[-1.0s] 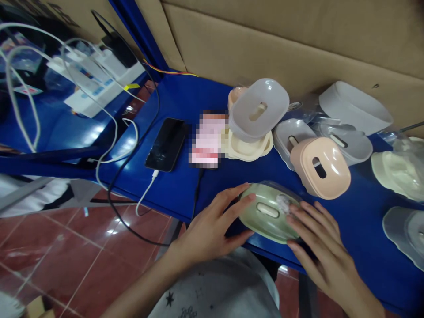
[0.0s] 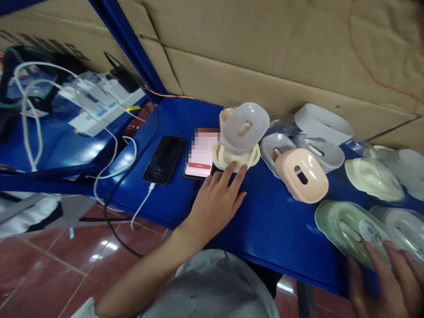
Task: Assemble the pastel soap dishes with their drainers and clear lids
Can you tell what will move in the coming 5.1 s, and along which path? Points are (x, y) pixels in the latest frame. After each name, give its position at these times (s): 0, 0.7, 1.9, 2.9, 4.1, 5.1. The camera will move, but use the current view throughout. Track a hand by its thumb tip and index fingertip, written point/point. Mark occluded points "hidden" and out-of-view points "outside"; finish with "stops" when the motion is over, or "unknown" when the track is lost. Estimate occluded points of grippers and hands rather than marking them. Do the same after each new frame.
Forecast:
green soap dish: (350, 232) (368, 232) stops
clear lid with sticker: (359, 232) (375, 230) stops
cream soap dish base: (237, 157) (256, 218) hidden hidden hidden hidden
peach soap drainer: (302, 175) (302, 183) (257, 222) (257, 228) (259, 230) (314, 229)
clear lid with sticker: hidden hidden hidden (276, 234) (263, 232) (323, 232)
grey soap drainer: (244, 127) (244, 127) (244, 127) (244, 127) (244, 127) (244, 168)
left hand: (242, 189)/(247, 166) (234, 231)/(236, 226) (242, 243)/(246, 227) (244, 247)/(242, 210) (247, 252)/(244, 210) (240, 220)/(249, 204)
right hand: (342, 261)/(366, 253) (310, 217)/(303, 203) (292, 200)/(274, 189) (297, 245)/(290, 231) (276, 258)/(272, 237) (319, 259)/(351, 251)

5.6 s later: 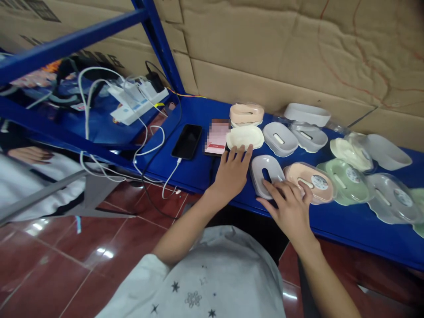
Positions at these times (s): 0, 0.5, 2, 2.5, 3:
grey soap drainer: (268, 177) (262, 178) (254, 181) stops
cream soap dish base: (244, 138) (247, 196) hidden hidden hidden
clear lid with sticker: (247, 110) (247, 110) (252, 112) (261, 174) (257, 180)
left hand: (240, 165)/(253, 148) (239, 202)/(245, 189) (258, 113)/(261, 108) (248, 180)/(256, 169) (245, 197)/(252, 182)
right hand: (262, 196)/(263, 180) (274, 204)/(269, 191) (265, 204)/(262, 191) (271, 202)/(297, 178) (266, 204)/(270, 186)

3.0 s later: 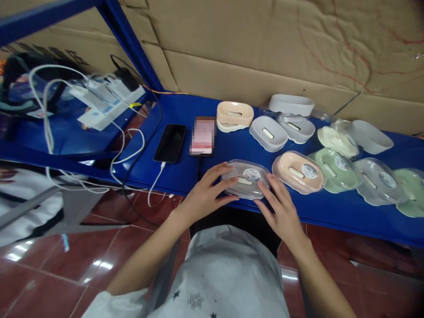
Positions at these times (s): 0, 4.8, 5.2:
grey soap drainer: (246, 181) (374, 168) (374, 168)
grey soap drainer: (268, 133) (270, 133) (270, 143)
cream soap dish base: hidden (276, 148) (271, 157)
left hand: (236, 196)/(241, 181) (264, 150)/(274, 140) (255, 156)/(265, 149)

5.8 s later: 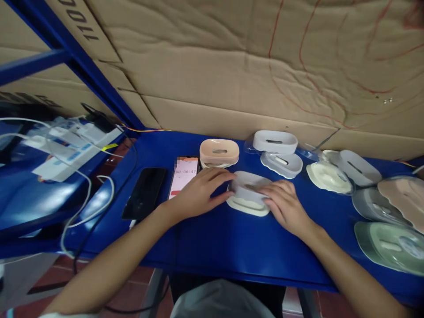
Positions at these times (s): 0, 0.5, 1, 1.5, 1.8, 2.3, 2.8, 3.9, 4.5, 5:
grey soap drainer: (252, 188) (266, 177) (270, 181) stops
cream soap dish base: (248, 206) (240, 212) (233, 216) (241, 222) (237, 232) hidden hidden hidden hidden hidden
peach soap drainer: (219, 151) (219, 151) (226, 151) (246, 196) (244, 211) stops
clear lid with sticker: hidden hidden hidden hidden hidden hidden (279, 158) (244, 200) (244, 202) (246, 205)
left hand: (232, 194)/(237, 180) (225, 190)/(229, 184) (214, 166)/(217, 162) (230, 214)/(235, 213) (233, 236)/(240, 219) (237, 229)/(238, 218) (236, 218)/(232, 212) (235, 225)/(246, 189) (234, 227)/(246, 189) (236, 225)/(251, 193)
right hand: (265, 201)/(259, 194) (273, 193)/(269, 186) (246, 229)/(236, 216) (259, 218)/(251, 208) (248, 235)/(244, 225) (255, 225)/(247, 217) (285, 163)/(273, 150) (263, 219)/(260, 205) (254, 227)/(243, 210) (254, 228)/(246, 210)

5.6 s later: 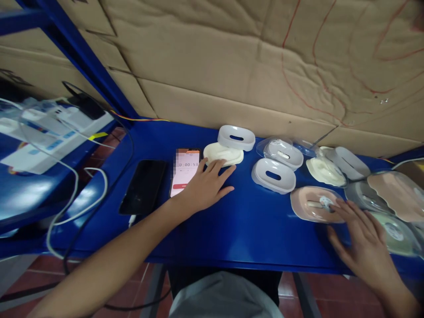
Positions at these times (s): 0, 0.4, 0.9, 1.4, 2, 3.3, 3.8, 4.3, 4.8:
grey soap drainer: (274, 176) (275, 173) (258, 177) (245, 181) (244, 181) (246, 186) (246, 188) (245, 190) (245, 185)
peach soap drainer: (316, 205) (318, 196) stops
cream soap dish base: (223, 155) (236, 185) (238, 189) (236, 199) hidden hidden hidden hidden hidden
clear lid with sticker: (276, 149) (276, 149) (276, 149) (276, 149) (276, 149) (276, 149) (275, 148) (275, 149) (249, 182)
left hand: (233, 184)/(234, 164) (235, 200)/(237, 198) (232, 209)/(251, 171) (233, 207)/(243, 182) (224, 194)/(245, 174) (235, 197)/(239, 194) (237, 202)/(235, 200) (236, 207)/(233, 201) (234, 200)/(247, 172)
right hand: (326, 232)/(330, 210) (277, 193)/(272, 179) (269, 188)/(262, 179) (248, 201)/(239, 190) (258, 200)/(244, 188) (259, 202)/(254, 193) (281, 164)/(274, 148) (275, 153)/(271, 139) (260, 196)/(258, 170)

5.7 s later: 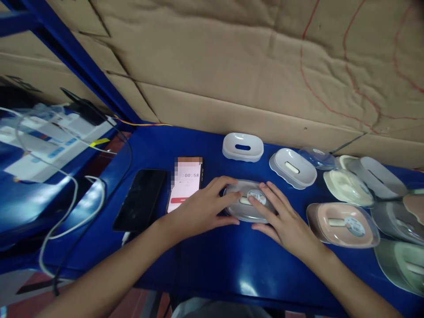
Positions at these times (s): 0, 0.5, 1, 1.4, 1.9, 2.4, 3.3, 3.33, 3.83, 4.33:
grey soap drainer: (248, 202) (250, 207) (252, 197) (251, 196) (250, 196) (231, 175) (177, 138) (178, 138) stops
peach soap drainer: (342, 224) (342, 224) (342, 224) (342, 224) (342, 224) (342, 224) (336, 226) (336, 225) (281, 214) (242, 171)
clear lid with sticker: (348, 225) (348, 225) (348, 225) (348, 225) (348, 225) (348, 225) (344, 226) (344, 225) (283, 211) (242, 168)
clear lid with sticker: (251, 199) (253, 203) (254, 194) (253, 193) (252, 194) (234, 171) (177, 133) (179, 134) stops
left hand: (238, 222)/(244, 197) (238, 225)/(240, 200) (239, 212)/(251, 189) (236, 211)/(249, 189) (236, 210)/(241, 197) (224, 191)/(228, 169) (177, 146)/(171, 132) (177, 146)/(172, 132) (261, 227)/(273, 192) (230, 187)/(246, 165)
right hand: (254, 224)/(248, 199) (258, 227)/(252, 202) (263, 219)/(265, 189) (260, 220)/(257, 196) (263, 220)/(254, 199) (265, 220)/(272, 191) (327, 228)/(323, 198) (326, 228)/(321, 198) (306, 214)/(299, 185) (302, 200)/(293, 182)

